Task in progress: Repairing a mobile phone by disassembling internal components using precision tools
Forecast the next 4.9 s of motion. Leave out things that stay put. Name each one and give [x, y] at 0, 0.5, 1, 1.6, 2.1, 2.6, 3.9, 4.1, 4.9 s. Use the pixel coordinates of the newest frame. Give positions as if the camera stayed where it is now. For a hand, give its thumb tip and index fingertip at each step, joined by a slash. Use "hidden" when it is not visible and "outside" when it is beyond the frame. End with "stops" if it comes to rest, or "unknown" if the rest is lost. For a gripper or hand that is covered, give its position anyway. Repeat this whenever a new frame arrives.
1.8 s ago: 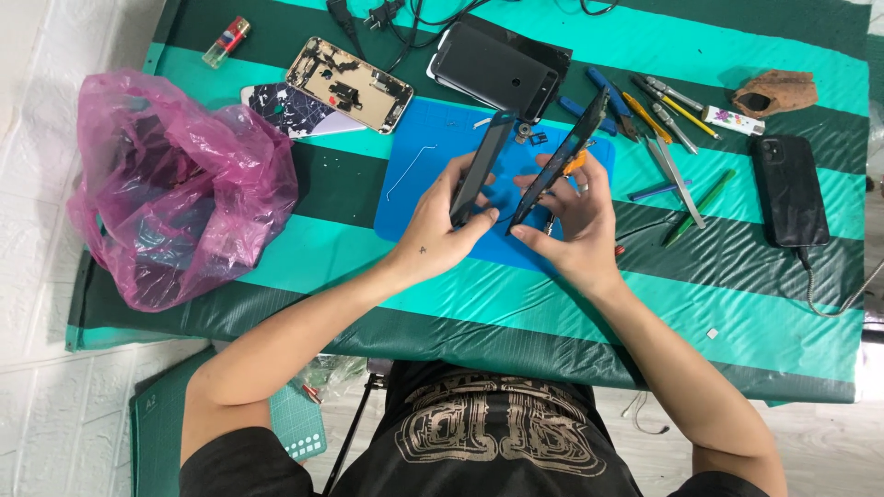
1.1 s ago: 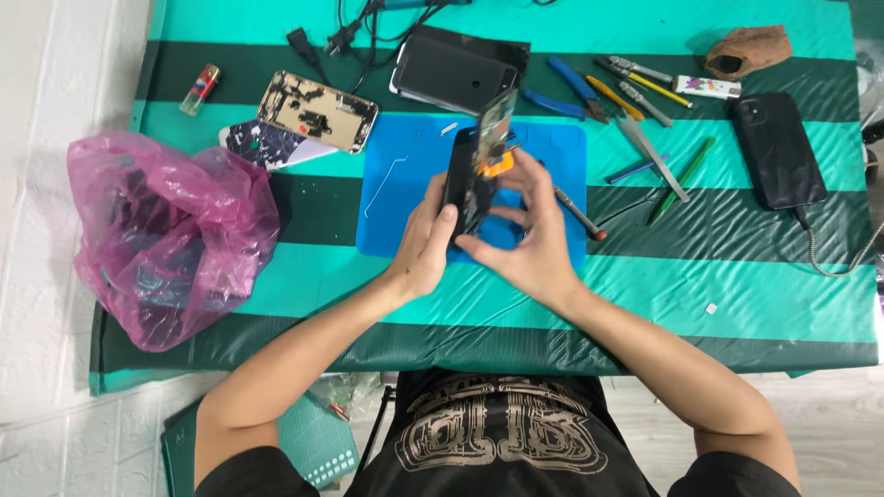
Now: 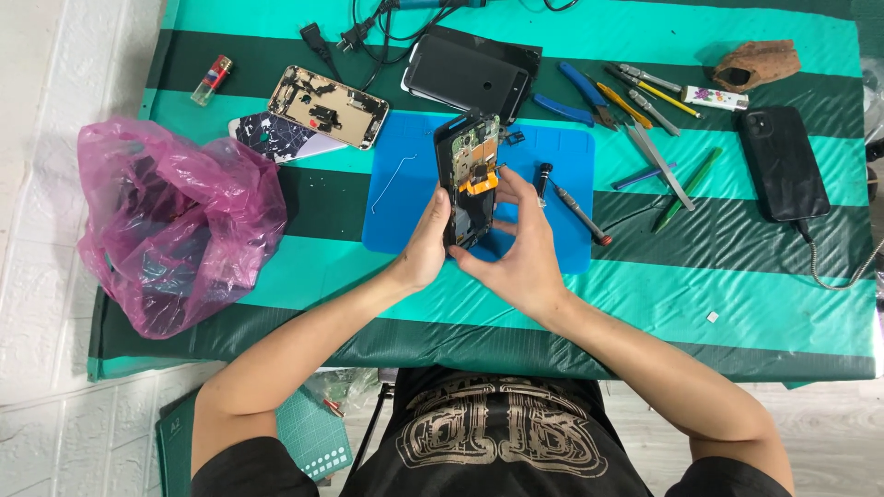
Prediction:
opened phone chassis with circuit board: [474, 182] [446, 179] [452, 182] [458, 192] [449, 196] [453, 195] stops
left hand: [446, 186]/[457, 159] [411, 171]/[462, 159] [415, 169]/[478, 168] [432, 151]/[434, 163] [472, 235]/[445, 143] [454, 232]/[468, 145] [464, 198]/[462, 204] [460, 196]/[457, 206] [460, 203]/[457, 211]
right hand: [450, 254]/[503, 167] [471, 243]/[499, 164] [466, 243]/[495, 168] [495, 224]/[507, 165] [518, 203]/[522, 157] [491, 229]/[486, 188] [496, 228]/[487, 208] stops

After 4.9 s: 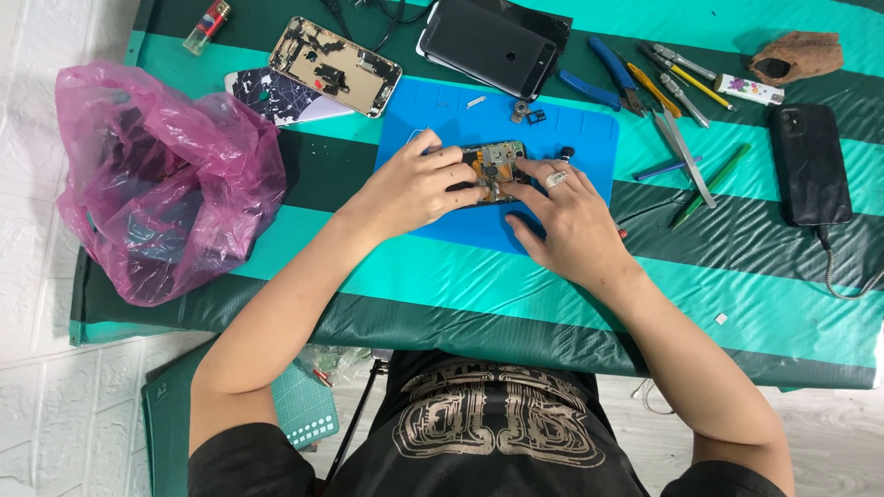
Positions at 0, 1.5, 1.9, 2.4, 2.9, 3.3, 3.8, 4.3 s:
right hand: [511, 215]/[507, 191] [513, 217]/[502, 188] [512, 217]/[497, 191] [507, 216]/[494, 193] [501, 212]/[493, 191] [501, 212]/[494, 190] [500, 210]/[492, 189] [495, 203]/[490, 188]

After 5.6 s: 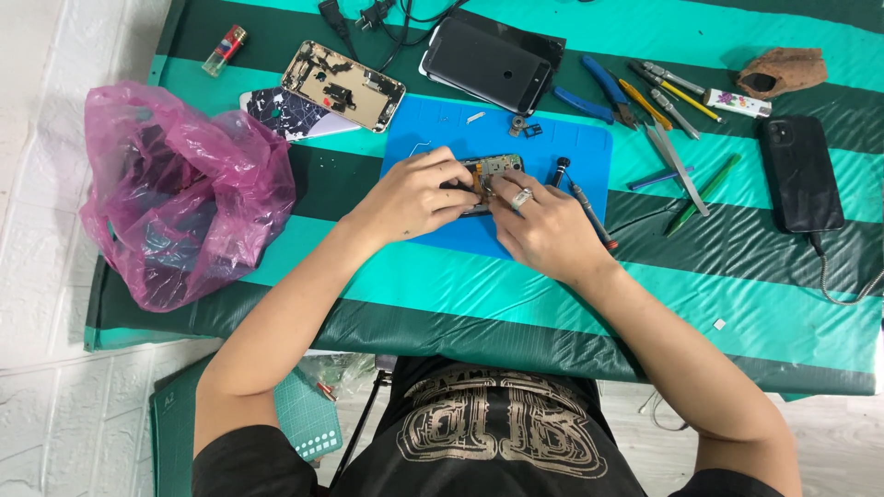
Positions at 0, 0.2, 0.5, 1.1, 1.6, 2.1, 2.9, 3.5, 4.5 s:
black precision screwdriver: [558, 173] [558, 173] [558, 173] [558, 173] [558, 173] [558, 173] [558, 173] [558, 173] [543, 203]
left hand: [472, 199]/[470, 204] [473, 200]/[469, 204] [469, 196]/[465, 202] [447, 225]/[456, 159] [455, 203]/[449, 143] [395, 155]/[393, 154] [407, 150]/[399, 153] [405, 151]/[397, 148] [407, 150]/[411, 144]
right hand: [499, 213]/[497, 210] [499, 213]/[496, 211] [502, 213]/[495, 213] [569, 168]/[560, 163] [592, 160]/[581, 160] [584, 168]/[573, 171] [558, 190]/[545, 189] [576, 188]/[586, 187] [572, 207]/[547, 202]

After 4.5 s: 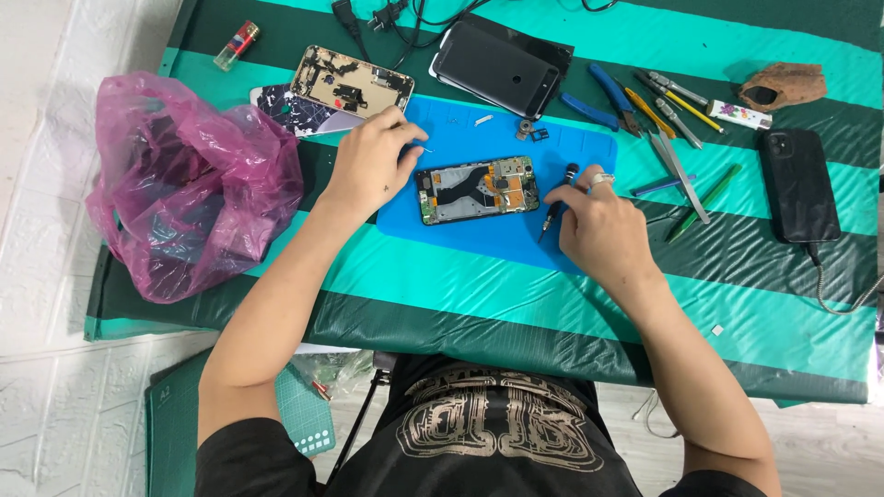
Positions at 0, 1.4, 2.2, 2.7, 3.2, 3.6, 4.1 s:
thin white antenna cable: [423, 148] [407, 155] [405, 157] [403, 156] [412, 160] stops
black precision screwdriver: [557, 202] [591, 165] [585, 171] [588, 169] stops
left hand: [416, 149]/[420, 143] [371, 166]/[377, 148] [374, 171]/[374, 163] [363, 184]/[370, 178] [388, 181]/[388, 178] [392, 180]/[398, 171] [389, 187]/[396, 149]
right hand: [576, 210]/[552, 205] [592, 163]/[598, 161] [596, 162]/[585, 155] [591, 164]/[586, 159] stops

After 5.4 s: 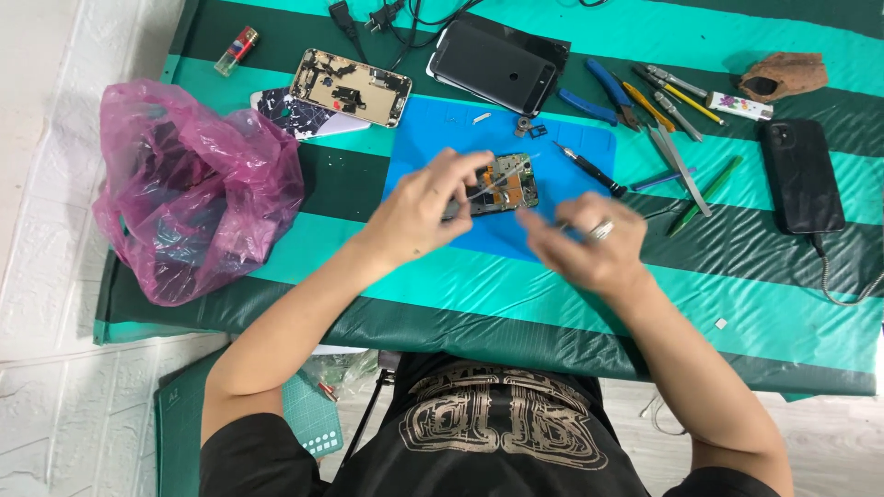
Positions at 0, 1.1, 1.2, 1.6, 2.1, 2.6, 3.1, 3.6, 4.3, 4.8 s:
thin white antenna cable: [490, 186] [496, 238] [497, 241] [498, 247] [502, 217] [501, 211] hidden hidden hidden hidden
red-capped screwdriver: hidden [558, 224] [556, 224] [558, 218] [573, 202] [587, 186] [601, 171] [570, 208] [588, 179] [590, 174]
left hand: [457, 199]/[487, 157] [506, 230]/[508, 226] [507, 233]/[509, 235] [506, 234]/[504, 244] [492, 205]/[494, 219] [487, 198]/[483, 215] [489, 197]/[490, 208] stops
right hand: [529, 219]/[536, 230] [523, 223]/[512, 225] [518, 226]/[509, 228] [507, 227]/[503, 224] [532, 197]/[528, 195] [597, 173]/[560, 164] [594, 182]/[557, 165] [590, 200]/[542, 162] [563, 181]/[547, 159] [563, 171]/[544, 174]

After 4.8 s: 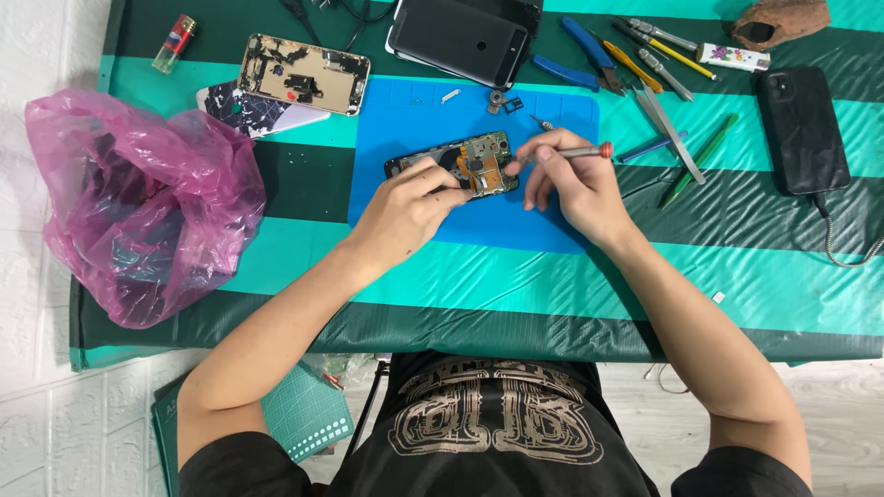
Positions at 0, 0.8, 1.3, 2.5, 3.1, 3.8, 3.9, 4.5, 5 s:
red-capped screwdriver: [569, 153] [515, 218] [515, 218] hidden hidden [636, 247] [631, 208] [563, 202] [544, 216]
left hand: [457, 190]/[461, 200] [466, 196]/[465, 207] [467, 196]/[466, 205] [453, 188]/[459, 179] [448, 192]/[459, 186] [449, 192]/[456, 192] [446, 187]/[448, 199] stops
right hand: [540, 152]/[519, 156] [493, 205]/[485, 212] [496, 208]/[491, 211] outside [619, 472]/outside [681, 226]/[639, 221] [645, 161]/[584, 177] [531, 194]/[527, 184] [515, 211]/[522, 200]

